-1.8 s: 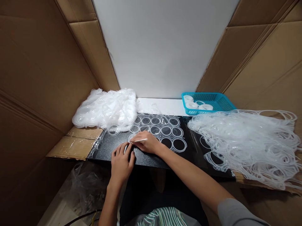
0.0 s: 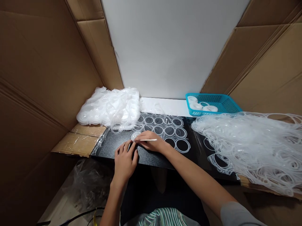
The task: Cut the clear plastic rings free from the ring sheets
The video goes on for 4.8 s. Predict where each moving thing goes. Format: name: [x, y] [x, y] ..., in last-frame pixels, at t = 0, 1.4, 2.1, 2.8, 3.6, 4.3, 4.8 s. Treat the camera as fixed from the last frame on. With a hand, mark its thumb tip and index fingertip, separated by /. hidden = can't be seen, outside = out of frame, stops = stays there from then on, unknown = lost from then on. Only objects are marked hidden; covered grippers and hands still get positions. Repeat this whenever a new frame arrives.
slim white craft knife: [147, 140] [147, 121] [149, 118] [155, 121] [169, 117] [167, 131] [177, 119]
bunch of cut clear plastic pieces: [135, 136] [137, 127] [144, 116] [146, 128] [158, 119] [156, 130] [168, 116]
left hand: [135, 150]/[137, 142] [140, 143]/[140, 136] [140, 143]/[140, 138] [147, 143]/[148, 136] [147, 142]/[149, 137] [159, 144]/[157, 135] [158, 144]/[158, 136]
right hand: [137, 142]/[133, 143] [137, 129]/[136, 131] [148, 118]/[142, 116] [147, 129]/[146, 131] [161, 119]/[158, 120] [158, 133]/[154, 134] [171, 116]/[165, 114]

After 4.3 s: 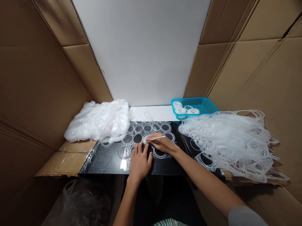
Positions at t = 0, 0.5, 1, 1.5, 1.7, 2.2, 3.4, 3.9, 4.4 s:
slim white craft knife: [157, 138] [165, 125] [169, 128] [170, 128] [169, 129] [171, 127] [174, 134] [174, 117] [175, 118]
bunch of cut clear plastic pieces: [146, 138] [157, 124] [157, 136] [157, 135] [157, 136] [162, 125] [167, 126] [164, 125] [164, 125]
left hand: [150, 152]/[149, 143] [149, 152]/[149, 144] [160, 151]/[159, 143] [160, 151]/[159, 142] [160, 151]/[158, 142] [160, 151]/[159, 143] [173, 154]/[177, 148] [172, 151]/[175, 145] [174, 144]/[173, 136]
right hand: [148, 141]/[145, 142] [159, 123]/[154, 122] [159, 136]/[159, 137] [159, 136]/[160, 138] [159, 137]/[159, 139] [166, 124]/[161, 123] [172, 129]/[166, 128] [166, 124]/[165, 125] [166, 125]/[165, 126]

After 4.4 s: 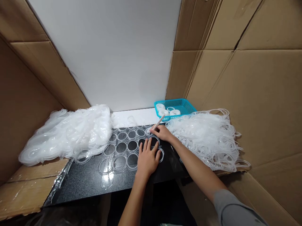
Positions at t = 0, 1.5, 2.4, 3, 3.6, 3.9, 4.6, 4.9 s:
slim white craft knife: [159, 122] [149, 118] [149, 124] [146, 133] [143, 122] [140, 127] stops
bunch of cut clear plastic pieces: [149, 131] [141, 122] [140, 133] [138, 133] [138, 120] [131, 130] [132, 133] [132, 133]
left hand: [160, 151]/[158, 142] [157, 152]/[159, 143] [146, 149]/[147, 142] [146, 150]/[146, 143] [145, 151]/[146, 144] [142, 149]/[144, 145] [136, 150]/[137, 144] [137, 150]/[137, 144]
right hand: [150, 131]/[150, 132] [143, 121]/[141, 122] [141, 132]/[141, 134] [141, 136]/[137, 137] [142, 118]/[138, 117] [134, 127]/[131, 129] [132, 135]/[131, 137] [132, 135]/[131, 137]

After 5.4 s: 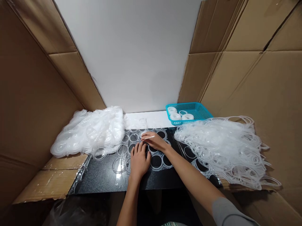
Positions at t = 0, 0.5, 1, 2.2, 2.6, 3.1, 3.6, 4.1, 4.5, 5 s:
slim white craft knife: [149, 138] [150, 121] [141, 131] [140, 123] [138, 130] [133, 133] [131, 136] [131, 141] [136, 134] [134, 133]
bunch of cut clear plastic pieces: [143, 134] [145, 121] [133, 138] [135, 123] [127, 136] [124, 140] [124, 140] [125, 138] [127, 138] [127, 140]
left hand: [148, 151]/[148, 145] [148, 153]/[149, 147] [136, 153]/[137, 147] [138, 153]/[139, 148] [125, 150]/[128, 146] [127, 152]/[127, 145] [128, 152]/[128, 144] [128, 152]/[129, 145] [129, 154]/[130, 148] [129, 154]/[131, 148]
right hand: [143, 140]/[141, 142] [147, 120]/[142, 121] [134, 138]/[133, 139] [136, 123]/[131, 123] [128, 134]/[125, 135] [125, 141]/[124, 143] [125, 141]/[122, 143] [126, 140]/[122, 142] [129, 135]/[126, 137] [127, 142]/[126, 143]

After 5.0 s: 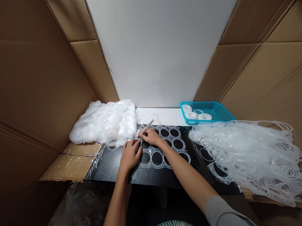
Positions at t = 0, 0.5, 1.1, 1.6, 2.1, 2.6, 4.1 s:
slim white craft knife: [147, 127] [147, 126] [145, 136] [147, 126] [148, 125] [146, 128] outside
bunch of cut clear plastic pieces: [140, 132] [140, 133] [138, 133] [139, 132] [140, 132] [139, 132] [267, 122]
left hand: [141, 147]/[143, 141] [141, 147]/[143, 141] [141, 147]/[142, 141] [141, 146]/[142, 142] [141, 146]/[142, 142] [140, 146]/[142, 142] [141, 139]/[140, 138]
right hand: [139, 135]/[138, 136] [139, 135]/[138, 136] [139, 134]/[136, 136] [139, 134]/[139, 135] [140, 134]/[139, 135] [139, 135]/[138, 137] [272, 121]/[259, 121]

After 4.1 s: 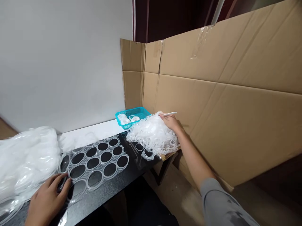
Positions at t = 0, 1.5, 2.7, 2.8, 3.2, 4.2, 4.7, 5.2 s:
slim white craft knife: [169, 114] [134, 181] [145, 173] [138, 166] [86, 157] [87, 160] [81, 150] [81, 148]
clear plastic ring sheet: [93, 163] [94, 168] [108, 176] stops
left hand: [69, 178]/[70, 177] [70, 212]/[71, 206] unknown
right hand: [160, 116]/[157, 117] [126, 172]/[121, 171] [133, 172]/[124, 171] [114, 163]/[104, 162] [76, 172]/[74, 174] [84, 160]/[76, 163] [72, 161]/[70, 162] [76, 160]/[74, 163]

